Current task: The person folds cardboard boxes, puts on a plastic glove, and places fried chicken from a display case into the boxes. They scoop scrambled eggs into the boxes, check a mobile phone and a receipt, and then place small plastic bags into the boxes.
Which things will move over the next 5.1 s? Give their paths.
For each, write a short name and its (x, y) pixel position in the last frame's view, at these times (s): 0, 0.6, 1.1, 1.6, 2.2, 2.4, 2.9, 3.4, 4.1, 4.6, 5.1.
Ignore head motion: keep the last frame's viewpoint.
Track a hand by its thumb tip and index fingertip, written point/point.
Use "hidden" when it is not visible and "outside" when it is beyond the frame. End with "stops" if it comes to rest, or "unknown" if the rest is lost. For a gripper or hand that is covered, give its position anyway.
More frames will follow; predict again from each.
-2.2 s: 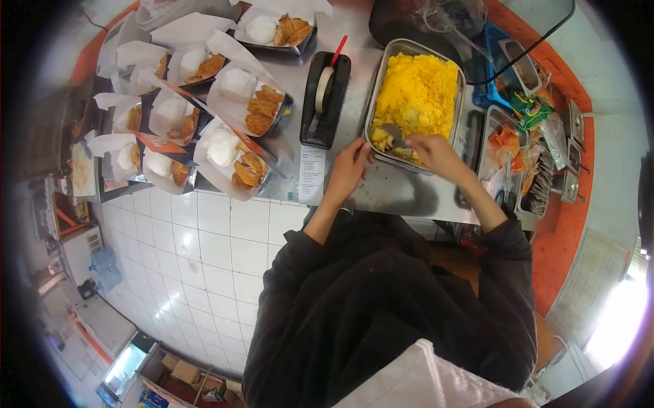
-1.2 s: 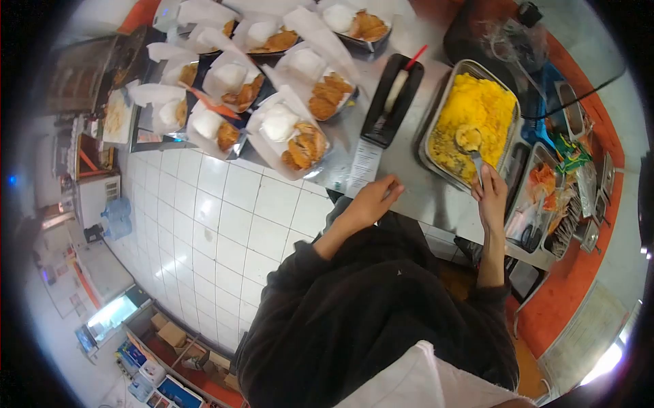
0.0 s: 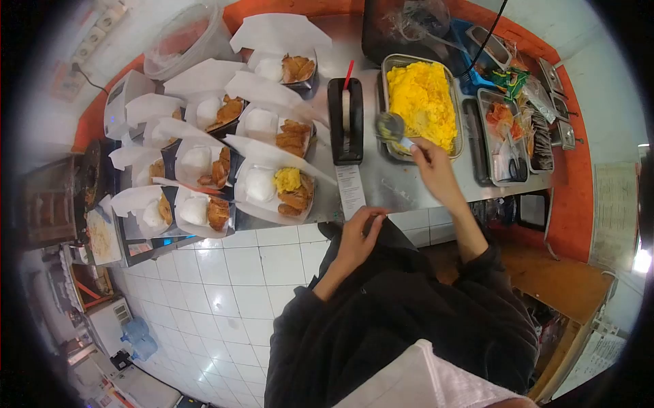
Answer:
metal measuring scoop: (394, 131) (406, 136) (422, 114) (409, 137) (360, 133) (305, 130) (277, 120) (413, 109) (408, 138) (403, 141) (403, 129)
left hand: (379, 218)/(382, 210) (405, 153)/(392, 144) unknown
right hand: (412, 146)/(408, 138) (417, 152)/(412, 145) (432, 133)/(429, 126) (420, 141)/(418, 137) (391, 135)/(379, 137) (327, 140)/(319, 139) (301, 140)/(293, 118) (437, 127)/(429, 124) (423, 161)/(421, 149) (417, 157)/(412, 147) (417, 148)/(413, 144)

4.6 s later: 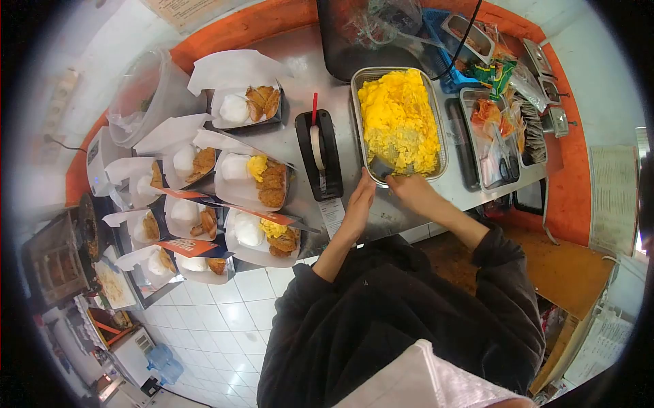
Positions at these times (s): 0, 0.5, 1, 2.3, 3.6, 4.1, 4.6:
metal measuring scoop: (382, 169) (381, 154) (412, 150) (287, 98) (429, 140) (385, 164) (380, 154)
right hand: (398, 184)/(392, 174) (398, 172)/(394, 168) (424, 157)/(419, 154) (320, 104)/(309, 109) (434, 163)/(437, 161) (398, 169)/(394, 164) (392, 171)/(393, 165)

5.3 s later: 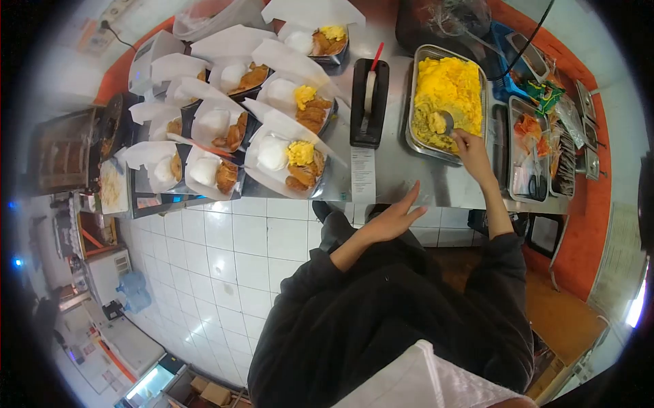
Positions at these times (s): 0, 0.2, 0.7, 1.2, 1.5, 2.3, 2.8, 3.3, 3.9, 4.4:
metal measuring scoop: (443, 123) (432, 121) (421, 133) (435, 115) (432, 121) (217, 178) (218, 169) (201, 125) (440, 113) (433, 124)
left hand: (423, 206)/(415, 179) (390, 213)/(387, 191) (423, 141)/(409, 127) (424, 145)/(410, 128) (429, 155)/(411, 132) (222, 198)/(220, 197) (220, 194)/(216, 194) (226, 200)/(223, 197) (422, 151)/(412, 134) unknown
right hand: (455, 133)/(452, 134) (447, 141)/(443, 133) (435, 147)/(433, 141) (443, 120)/(445, 122) (451, 127)/(441, 131) (235, 192)/(229, 190) (245, 179)/(228, 160) (234, 159)/(212, 133) (441, 136)/(440, 129) (446, 146)/(444, 137)

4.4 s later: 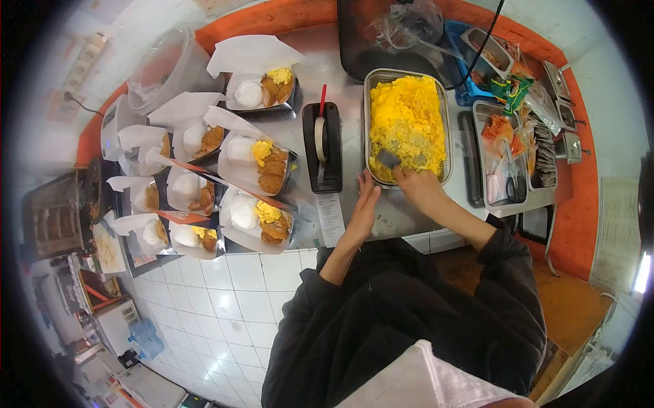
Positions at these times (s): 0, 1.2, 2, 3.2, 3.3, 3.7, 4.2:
metal measuring scoop: (389, 160) (342, 141) (181, 178) (391, 158) (393, 152) (382, 166) (393, 167)
right hand: (406, 180)/(403, 172) (372, 149)/(361, 151) (201, 194)/(186, 179) (406, 163)/(403, 158) (405, 158)/(401, 153) (397, 179)/(397, 176) (410, 178)/(406, 167)

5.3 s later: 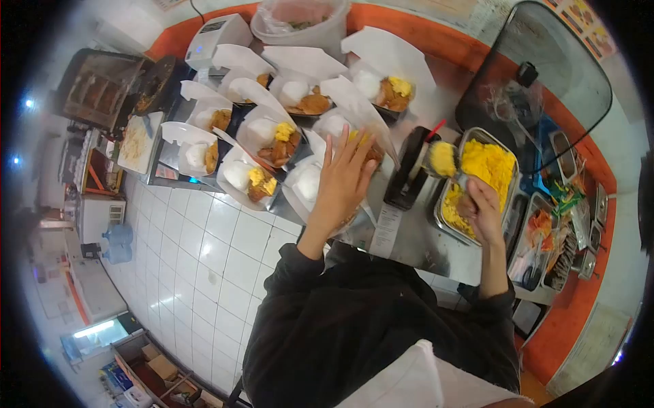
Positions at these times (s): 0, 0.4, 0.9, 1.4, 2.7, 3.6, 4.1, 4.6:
metal measuring scoop: (445, 163) (309, 79) (299, 62) (487, 178) (484, 198) (207, 146) (231, 117) (491, 196)
cardboard meal box with paper liner: (313, 191) (327, 192) (322, 188) (324, 197) stops
left hand: (369, 162)/(371, 140) (330, 184)/(336, 168) (330, 184)/(338, 171) (431, 226)/(435, 215) (444, 227)/(437, 213) (188, 242)/(204, 230) (251, 226)/(276, 222) (438, 230)/(437, 213)
right hand: (471, 180)/(459, 174) (317, 94)/(318, 84) (313, 86)/(311, 69) (490, 193)/(493, 186) (495, 213)/(490, 209) (221, 152)/(212, 139) (257, 141)/(253, 131) (481, 215)/(486, 209)

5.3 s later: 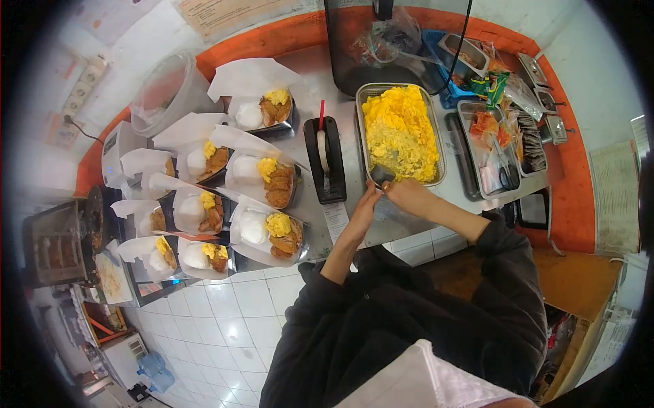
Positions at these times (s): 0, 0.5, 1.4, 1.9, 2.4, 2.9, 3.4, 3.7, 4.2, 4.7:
metal measuring scoop: (383, 175) (380, 149) (382, 176) (396, 148) (141, 215) (136, 211) (368, 148) (413, 191) hidden hidden
right hand: (392, 190)/(392, 185) (393, 158)/(393, 155) (396, 190)/(394, 185) (418, 149)/(414, 151) (156, 210)/(152, 213) (147, 210)/(140, 204) (368, 178)/(372, 157) (403, 208)/(417, 188) outside outside

